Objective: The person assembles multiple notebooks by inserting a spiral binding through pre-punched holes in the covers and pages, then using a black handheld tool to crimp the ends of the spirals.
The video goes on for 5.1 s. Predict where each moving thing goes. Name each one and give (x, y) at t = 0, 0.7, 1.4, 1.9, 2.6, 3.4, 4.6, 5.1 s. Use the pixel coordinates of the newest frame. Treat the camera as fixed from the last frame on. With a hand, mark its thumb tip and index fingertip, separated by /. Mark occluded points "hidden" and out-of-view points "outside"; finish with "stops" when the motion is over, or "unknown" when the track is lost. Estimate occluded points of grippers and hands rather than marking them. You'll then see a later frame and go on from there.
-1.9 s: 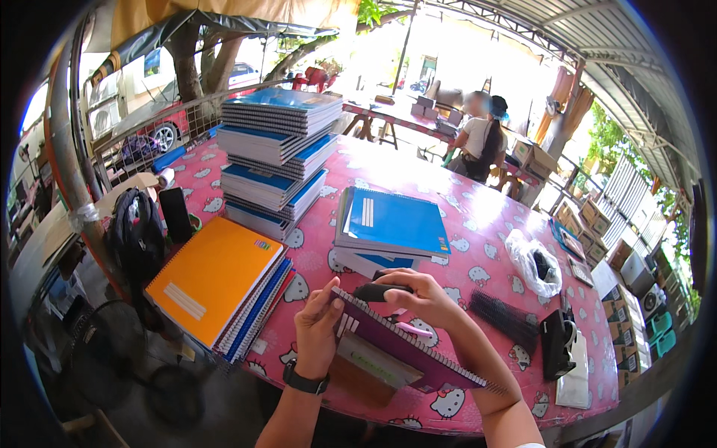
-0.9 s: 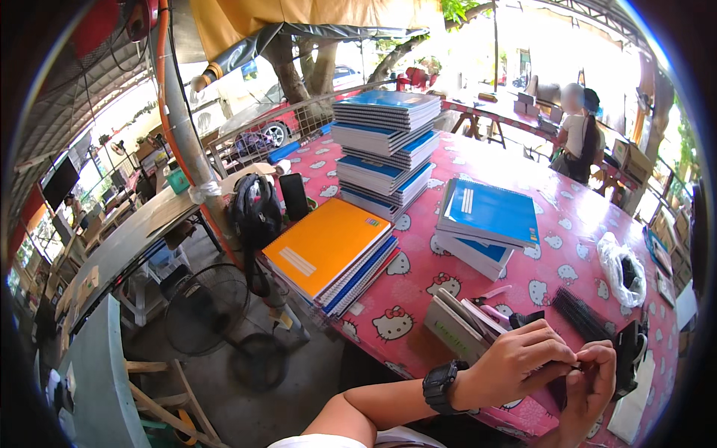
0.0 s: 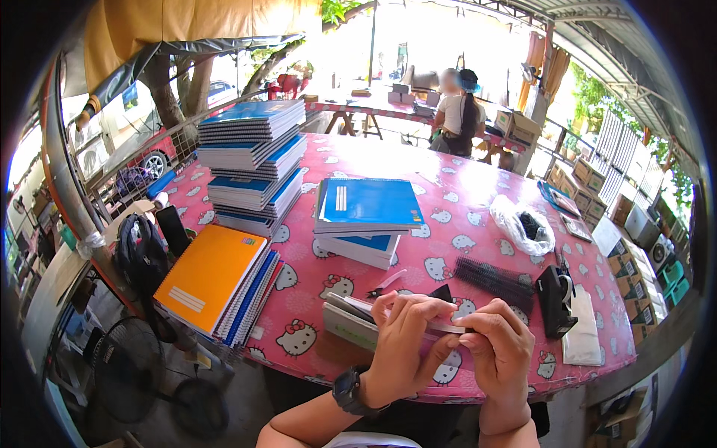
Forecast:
purple spiral notebook: (435, 334) (228, 282) (212, 283) stops
light blue notebook: (370, 203) (370, 203) (375, 203) (367, 206) (376, 254) (380, 272) (348, 311) (362, 289)
left hand: (458, 334)/(449, 319) (260, 223)/(253, 224) (278, 264)/(275, 240) (294, 260)/(284, 236) (293, 266)/(279, 234) (306, 254)/(302, 243) (272, 262)/(283, 269) (434, 326)/(406, 265)
right hand: (452, 341)/(461, 320) (386, 366)/(380, 325) (334, 226)/(326, 216) (372, 219)/(367, 207) (437, 289)/(451, 268) (413, 327)/(413, 322) (463, 296)/(473, 285) (488, 266)/(488, 259)

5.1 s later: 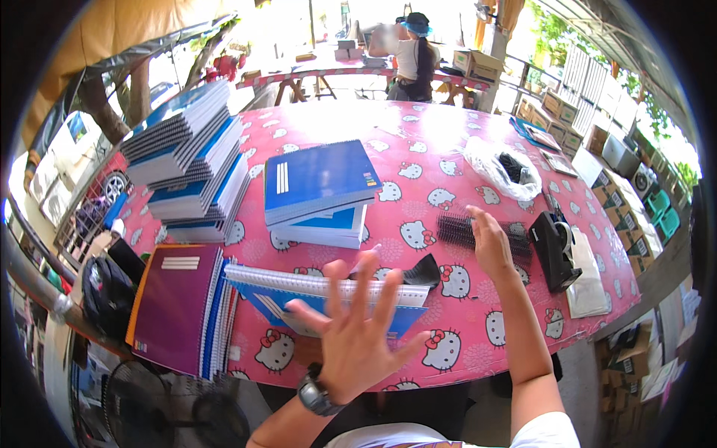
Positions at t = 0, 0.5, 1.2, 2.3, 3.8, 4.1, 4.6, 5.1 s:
light blue notebook: (319, 302) (314, 302) (297, 312) (305, 311) (318, 307) stops
black handheld tool: (422, 272) (422, 272) (422, 272) (422, 272) (435, 342) (446, 300) (439, 304) (437, 306)
black spiral coil: hidden (446, 302) (431, 315) (468, 308) (463, 297) stops
left hand: (420, 324)/(367, 262) (414, 312)/(406, 284) (402, 320)/(403, 319) (401, 310)/(402, 306) (415, 321)/(411, 302) outside outside outside
right hand: (470, 224)/(470, 216) (438, 306)/(430, 289) (441, 322)/(420, 309) (425, 315)/(426, 304) (442, 368)/(428, 332) (439, 324)/(448, 288) (429, 326)/(442, 291) (430, 330)/(438, 293)

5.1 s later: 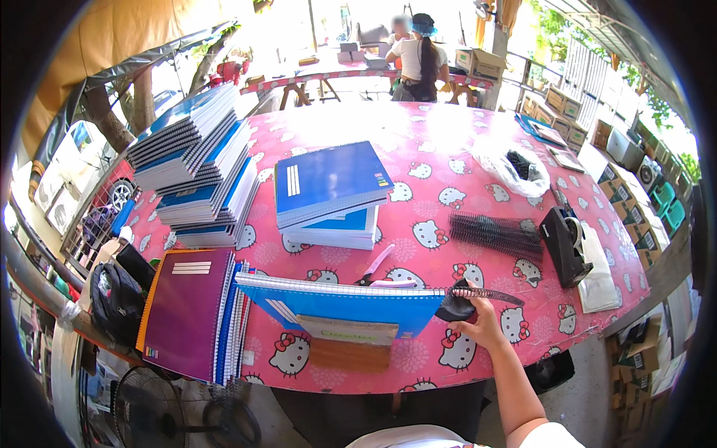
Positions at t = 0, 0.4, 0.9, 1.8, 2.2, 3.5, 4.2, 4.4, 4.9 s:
light blue notebook: (342, 305) (342, 305) (342, 305) (352, 313) (349, 306) (353, 313) (366, 311) (369, 307) (378, 315)
black handheld tool: (456, 305) (456, 305) (460, 267) (426, 278) (403, 274) (356, 286) (353, 283) (362, 266) (326, 271)
black spiral coil: (484, 293) (484, 293) (484, 293) (484, 315) (464, 306) (422, 308) (405, 307) (397, 299) (393, 310)
left hand: outside outside outside (393, 315)/(378, 301) (367, 303)/(346, 289) (346, 307)/(298, 259) (294, 290)/(280, 267) stops
right hand: (448, 328)/(456, 292) (448, 328)/(458, 293) (482, 264)/(458, 259) (437, 282)/(424, 273) (413, 283)/(402, 270) (376, 281)/(346, 277) (367, 281)/(345, 273) (364, 265)/(341, 262) (344, 275)/(328, 260)

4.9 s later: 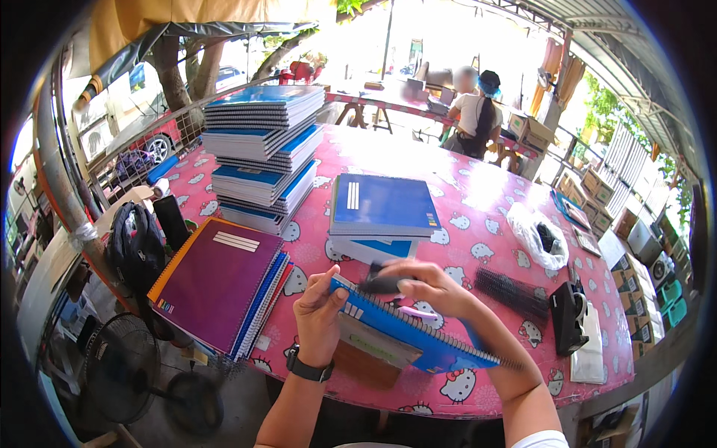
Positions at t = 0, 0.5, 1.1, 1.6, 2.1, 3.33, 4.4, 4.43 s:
light blue notebook: (406, 334) (424, 343) (458, 377) (456, 379) (460, 384) (212, 281) stops
dark blue notebook: (384, 204) (384, 204) (384, 204) (384, 204) (384, 204) (387, 202) (381, 259) (386, 258)
black handheld tool: (382, 282) (409, 292) (450, 326) stops
black spiral coil: (428, 329) (443, 337) (487, 351) (484, 359) (469, 365) (185, 250) stops
left hand: (346, 292)/(335, 265) (369, 300)/(366, 276) (471, 357)/(485, 341) (475, 364)/(482, 356) (477, 378)/(475, 362) (150, 292)/(128, 283) (321, 290)/(316, 247) (324, 289)/(317, 244)
right hand: (401, 288)/(380, 274) (418, 311)/(409, 286) (482, 364)/(499, 338) (480, 365)/(498, 354) (474, 391)/(494, 366) (375, 224)/(374, 214) (443, 327)/(480, 282) (446, 326)/(483, 283)

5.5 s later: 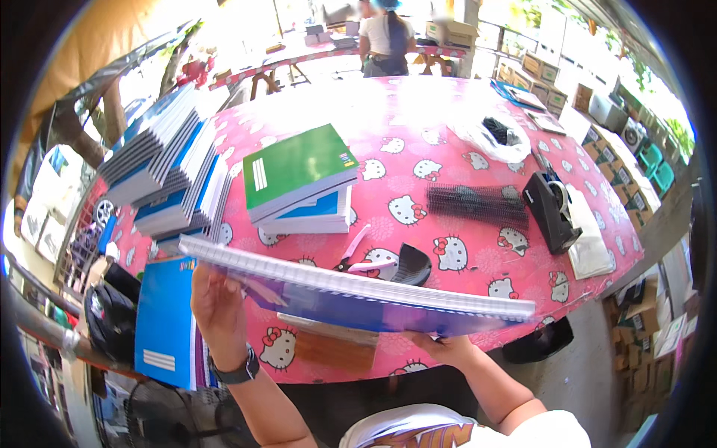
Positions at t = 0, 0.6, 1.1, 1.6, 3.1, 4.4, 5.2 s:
dark blue notebook: (358, 300) (302, 321) (314, 316) (318, 316) (325, 311) (322, 312) (299, 318)
black spiral coil: hidden hidden hidden (478, 203) (497, 258) (421, 304) (491, 269)
wooden notebook stand: (333, 344) (357, 318) (360, 340) stops
left hand: (232, 286)/(210, 249) (215, 324)/(216, 298) (213, 304)/(222, 296) (211, 304)/(217, 291) (385, 323)/(386, 321) (385, 313)/(378, 302) (390, 313)/(383, 310)
right hand: (407, 338)/(405, 325) (371, 344)/(370, 302) (456, 238)/(457, 225) (476, 221)/(475, 211) (421, 310)/(413, 306) (415, 318)/(404, 292) (407, 316)/(395, 297)

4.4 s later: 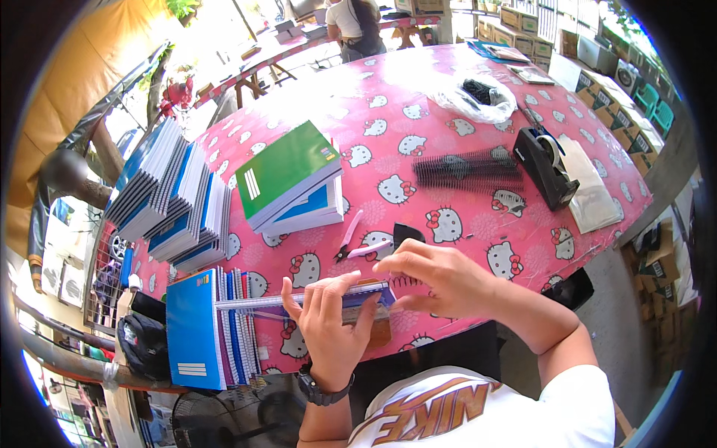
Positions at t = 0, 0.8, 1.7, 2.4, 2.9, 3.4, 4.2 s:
black handheld tool: (407, 235) (407, 235) (407, 235) (439, 207) (450, 260) (438, 248) (359, 256)
black spiral coil: (406, 282) (471, 239) (388, 288) (446, 271) (446, 271) (440, 273) (422, 276)
left hand: (375, 294)/(365, 286) (380, 293)/(370, 292) (377, 295)/(369, 293) (395, 287)/(381, 271) (389, 285)/(377, 279) (373, 296)/(346, 288) (342, 298)/(313, 289)
right hand: (402, 295)/(385, 273) (395, 295)/(378, 279) (395, 289)/(374, 272) (437, 233)/(434, 204) (451, 282)/(445, 245) (455, 238)/(407, 255) (378, 270)/(370, 251)

